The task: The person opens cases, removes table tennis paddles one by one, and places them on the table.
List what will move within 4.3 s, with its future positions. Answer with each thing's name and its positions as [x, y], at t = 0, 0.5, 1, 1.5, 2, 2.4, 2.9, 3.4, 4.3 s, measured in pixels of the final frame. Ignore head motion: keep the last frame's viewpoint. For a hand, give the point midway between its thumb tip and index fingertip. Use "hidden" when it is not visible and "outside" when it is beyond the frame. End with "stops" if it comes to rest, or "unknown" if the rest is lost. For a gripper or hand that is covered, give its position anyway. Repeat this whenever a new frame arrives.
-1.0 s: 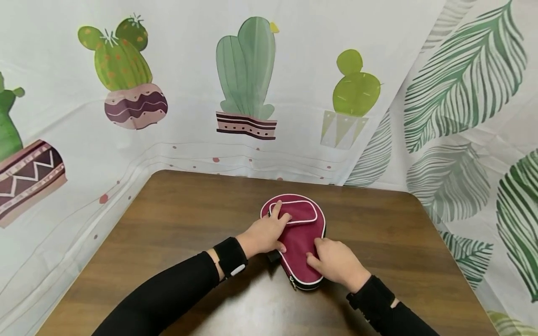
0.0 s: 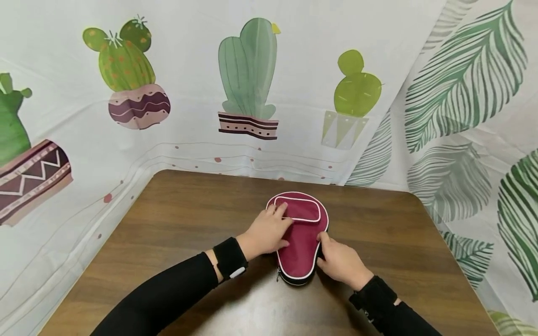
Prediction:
maroon paddle case: [298, 236] [297, 233] [295, 231] [286, 234] [275, 235] [269, 239] stops
left hand: [290, 234] [307, 279] [298, 251] [264, 208] [238, 209] [238, 227] stops
right hand: [315, 249] [321, 253] [316, 257] [316, 257] [316, 255] [316, 255] [316, 256] [315, 255] [296, 237]

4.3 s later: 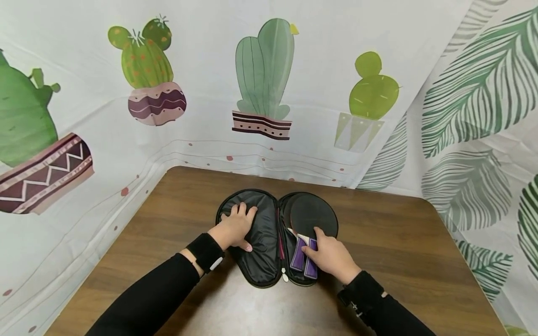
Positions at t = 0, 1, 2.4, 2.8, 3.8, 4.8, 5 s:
black paddle with purple handle: [314, 227] [373, 214] [421, 229] [426, 234] stops
black paddle with purple handle: [303, 233] [303, 233] [303, 233] [307, 224] [314, 222] [355, 211] [364, 213]
right hand: [306, 238] [371, 224] [397, 232] [311, 227] [310, 234] [351, 223] [359, 224]

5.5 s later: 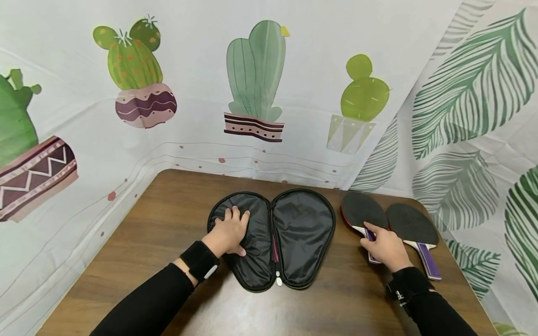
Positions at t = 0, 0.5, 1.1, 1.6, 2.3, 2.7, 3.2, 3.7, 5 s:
maroon paddle case: [272, 238] [272, 238] [272, 238] [272, 239] [271, 237] [279, 234] [294, 238] [297, 241] [292, 241]
right hand: [361, 230] [359, 232] [320, 233] [317, 238] [315, 237] [315, 238] [314, 240] [317, 245] [309, 237]

